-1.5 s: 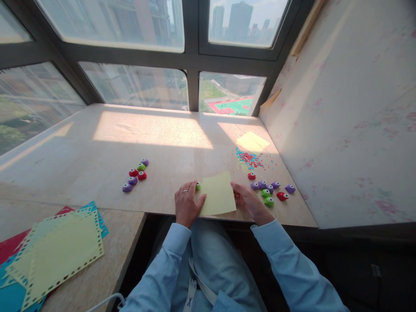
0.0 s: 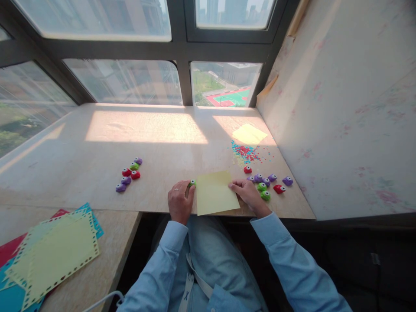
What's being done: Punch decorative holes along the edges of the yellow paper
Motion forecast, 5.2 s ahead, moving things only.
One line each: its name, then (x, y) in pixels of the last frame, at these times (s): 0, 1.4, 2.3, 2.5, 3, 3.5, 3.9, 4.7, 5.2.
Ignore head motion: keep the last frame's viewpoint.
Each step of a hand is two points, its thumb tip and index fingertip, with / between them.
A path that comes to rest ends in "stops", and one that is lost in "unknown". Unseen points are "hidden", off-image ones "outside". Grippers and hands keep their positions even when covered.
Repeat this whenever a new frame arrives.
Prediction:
left hand: (193, 186)/(192, 182) (189, 187)/(190, 184) (193, 186)/(191, 183) (192, 187)/(191, 183) (190, 188)/(190, 183) (190, 190)/(192, 183) (190, 190)/(193, 183) (185, 180)/(185, 179) (191, 173)/(184, 185)
right hand: (229, 185)/(226, 187) (229, 184)/(227, 186) (226, 183)/(225, 186) (224, 183)/(223, 188) (212, 194)/(210, 183) (213, 195)/(210, 184) (214, 196)/(211, 186) (221, 186)/(217, 179) (224, 184)/(220, 180)

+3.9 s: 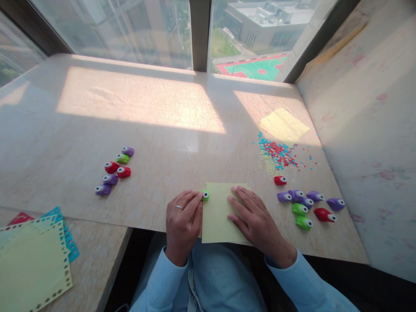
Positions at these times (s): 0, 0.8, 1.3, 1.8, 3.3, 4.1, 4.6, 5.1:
green craft punch: (205, 196) (203, 195) (203, 195) (204, 196) (204, 190) (188, 188) (178, 182) (234, 210)
left hand: (199, 205)/(204, 195) (193, 193)/(194, 188) (203, 183)/(191, 198) (212, 186)/(193, 198) (208, 180)/(199, 198) (196, 194)/(192, 181) (186, 185)/(180, 177) (238, 213)/(235, 207)
right hand: (232, 215)/(227, 199) (245, 207)/(240, 195) (252, 207)/(245, 197) (254, 204)/(247, 197) (244, 200)/(240, 199) (246, 201)/(240, 199) (254, 205)/(247, 202) (243, 231)/(237, 210)

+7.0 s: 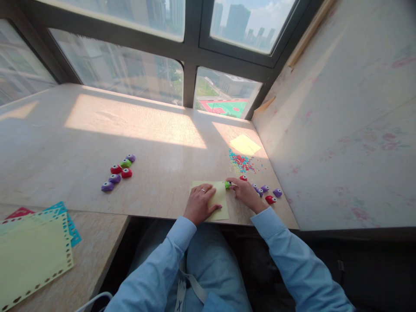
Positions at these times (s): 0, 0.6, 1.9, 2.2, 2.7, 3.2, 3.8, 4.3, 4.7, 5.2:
right hand: (233, 187)/(224, 182) (232, 186)/(224, 182) (234, 187)/(226, 183) (234, 187)/(225, 184) (229, 185)/(222, 183) (228, 189)/(225, 185) (227, 187)/(225, 183) (227, 187)/(225, 184) (228, 186)/(228, 181) (225, 179)/(230, 183)

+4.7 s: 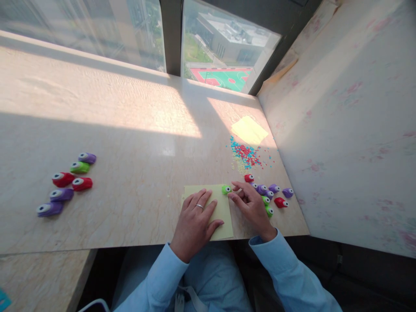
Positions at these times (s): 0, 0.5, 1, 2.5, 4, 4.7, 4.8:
green craft punch: (226, 189) (226, 191) (226, 190) (229, 189) (246, 192) stops
left hand: (221, 220)/(218, 203) (221, 217)/(218, 205) (217, 215)/(217, 206) (215, 213)/(216, 206) (206, 210)/(213, 205) (166, 199)/(167, 195) (167, 197)/(168, 195)
right hand: (232, 193)/(232, 185) (229, 186)/(234, 188) (226, 187)/(235, 186) (232, 187)/(233, 186) (225, 208)/(222, 200) (234, 210)/(228, 206) (239, 208)/(234, 204)

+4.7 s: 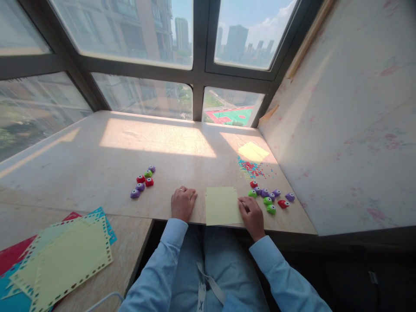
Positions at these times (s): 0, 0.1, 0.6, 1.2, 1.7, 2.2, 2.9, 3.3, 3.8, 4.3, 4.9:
left hand: (195, 193)/(195, 193) (195, 192)/(195, 193) (193, 191)/(195, 193) (195, 192)/(195, 194) (192, 190)/(193, 191) (195, 192)/(196, 195) (219, 176)/(219, 178) (245, 168)/(240, 167) (246, 163)/(245, 160) (219, 199)/(218, 193) (219, 212)/(220, 205)

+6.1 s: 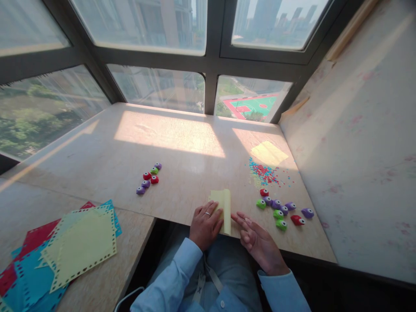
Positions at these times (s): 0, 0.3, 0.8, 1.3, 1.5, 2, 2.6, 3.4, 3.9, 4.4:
yellow paper sheet: (218, 211) (228, 211) (232, 211) (232, 213) (233, 213) (234, 211) (233, 210) (233, 210) (230, 209) (228, 208)
purple craft punch: (140, 191) (140, 191) (140, 191) (141, 191) (140, 192) (203, 199) (209, 199) stops
left hand: (221, 220)/(224, 211) (221, 220)/(223, 211) (195, 203)/(195, 196) (143, 194)/(142, 185) (144, 193)/(141, 187) (204, 200)/(206, 195) (208, 201)/(210, 196) (212, 201)/(213, 196) stops
right hand: (247, 220)/(240, 214) (243, 213)/(238, 214) (245, 212)/(244, 211) (246, 215)/(246, 213) (246, 215)/(247, 213) (249, 213)/(248, 210) (250, 210)/(247, 210) (249, 210)/(246, 209) (245, 210)/(242, 210) (231, 216)/(231, 202)

